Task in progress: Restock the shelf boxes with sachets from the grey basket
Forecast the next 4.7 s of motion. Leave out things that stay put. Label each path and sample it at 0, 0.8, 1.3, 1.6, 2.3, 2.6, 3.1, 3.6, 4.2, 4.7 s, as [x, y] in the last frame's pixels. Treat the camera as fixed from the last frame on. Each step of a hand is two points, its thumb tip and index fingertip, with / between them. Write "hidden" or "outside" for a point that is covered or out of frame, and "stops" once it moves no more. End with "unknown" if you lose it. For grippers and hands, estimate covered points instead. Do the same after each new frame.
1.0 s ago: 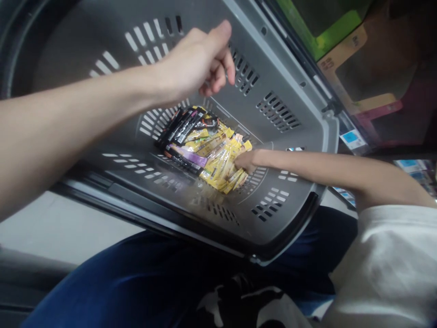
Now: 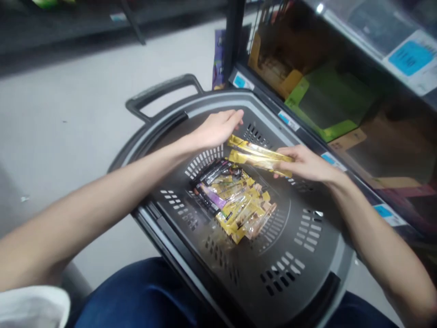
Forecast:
bunch of yellow sachets: [259, 157] [263, 119] [248, 130] [258, 128] [253, 141] [256, 142] [253, 156] [258, 157] [254, 161] [260, 162]
left hand: [243, 110]/[243, 128] [241, 106]/[241, 111] [260, 120]/[250, 117] [256, 121]/[253, 112] [262, 110]/[257, 112] [265, 114]/[255, 114] [247, 96]/[253, 132] [261, 129]/[261, 142] [272, 152]/[264, 147] [266, 147]/[265, 144]
right hand: [274, 168]/[273, 171] [281, 136]/[277, 140] [270, 149]/[269, 147] [284, 133]/[283, 141] [259, 157]/[262, 147] [258, 157]/[260, 153] [270, 153]/[265, 154] [261, 157]/[257, 153] [252, 161]/[256, 162] [274, 134]/[269, 150]

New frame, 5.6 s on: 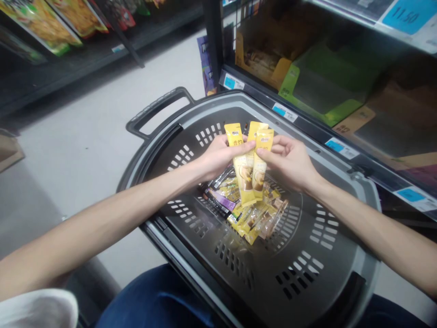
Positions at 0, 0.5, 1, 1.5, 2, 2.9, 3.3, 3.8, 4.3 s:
bunch of yellow sachets: [251, 162] [251, 160] [245, 175] [247, 171] [248, 168] [247, 158] [259, 164] [243, 180] [241, 160]
left hand: [258, 143]/[258, 142] [258, 140]/[259, 139] [261, 145]/[262, 153] [261, 139]/[259, 147] [253, 143]/[260, 149] [255, 136]/[266, 139] [252, 127]/[261, 142] [259, 133]/[262, 164] [261, 128]/[252, 133]
right hand: [255, 153]/[264, 149] [258, 148]/[264, 144] [248, 164]/[255, 163] [258, 145]/[267, 154] [256, 150]/[265, 155] [254, 152]/[256, 152] [269, 143]/[264, 146] [253, 154]/[259, 153] [237, 193]/[238, 169]

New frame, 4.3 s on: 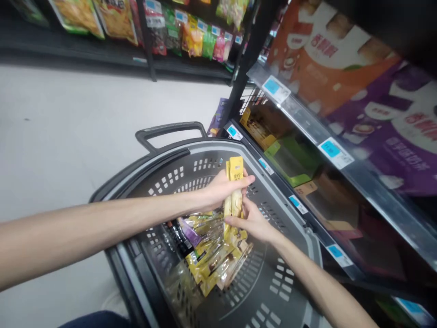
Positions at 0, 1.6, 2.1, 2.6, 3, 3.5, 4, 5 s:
left hand: [258, 178]/[247, 177] [258, 126]/[269, 119] [261, 130]/[263, 121] [259, 135]/[263, 133] [229, 182]/[234, 180] [238, 199]/[243, 198] [239, 194]/[244, 195] [261, 219]/[251, 225]
right hand: [223, 224]/[227, 202] [175, 276]/[175, 284] unknown

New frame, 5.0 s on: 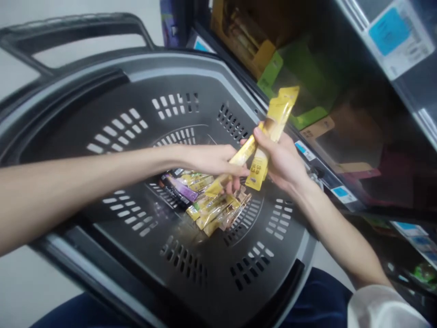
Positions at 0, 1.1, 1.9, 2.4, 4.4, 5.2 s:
bunch of yellow sachets: [263, 144] [263, 132] [248, 94] [256, 107] [247, 123] [240, 140]
left hand: [256, 176]/[244, 184] [254, 140]/[247, 136] [216, 4]/[238, 70] [232, 61]/[256, 89] [253, 112]/[250, 122] [253, 124]/[249, 122]
right hand: [254, 126]/[261, 128] [274, 120]/[274, 128] [254, 123]/[249, 130] [247, 129]/[246, 129] [254, 125]/[253, 127] [239, 145]/[239, 138]

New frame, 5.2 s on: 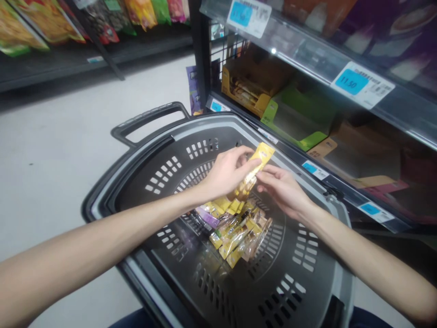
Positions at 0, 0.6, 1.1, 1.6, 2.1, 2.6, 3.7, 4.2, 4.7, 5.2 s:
bunch of yellow sachets: [251, 173] [250, 172] [246, 170] [244, 178] [251, 163] [240, 157] hidden hidden hidden hidden
left hand: [260, 160]/[257, 156] [261, 159]/[254, 163] [244, 127]/[253, 140] [257, 146]/[270, 150] [250, 129]/[249, 116] [270, 171]/[263, 169] [248, 89]/[249, 81] [252, 87]/[254, 82] unknown
right hand: [251, 178]/[250, 171] [247, 181]/[247, 167] [256, 170]/[258, 160] [250, 177]/[254, 167] [239, 193]/[241, 177] [251, 187]/[253, 170] [223, 261]/[214, 259] [218, 262]/[211, 258] [223, 262]/[213, 259] [229, 265]/[218, 259]

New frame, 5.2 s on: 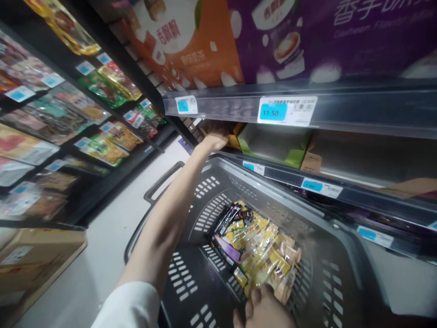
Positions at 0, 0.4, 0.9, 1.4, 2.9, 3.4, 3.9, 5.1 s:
yellow sachet: hidden hidden hidden hidden [229, 235] [218, 208] [230, 215] [224, 206]
yellow sachet: hidden hidden hidden hidden [226, 212] [231, 214] [233, 202] [244, 206]
left hand: [224, 134]/[231, 127] [219, 138]/[220, 124] [212, 154]/[222, 133] [222, 213]/[234, 202] [212, 204]/[217, 196] [202, 194]/[203, 190] [221, 225]/[227, 216] [223, 221]/[228, 202]

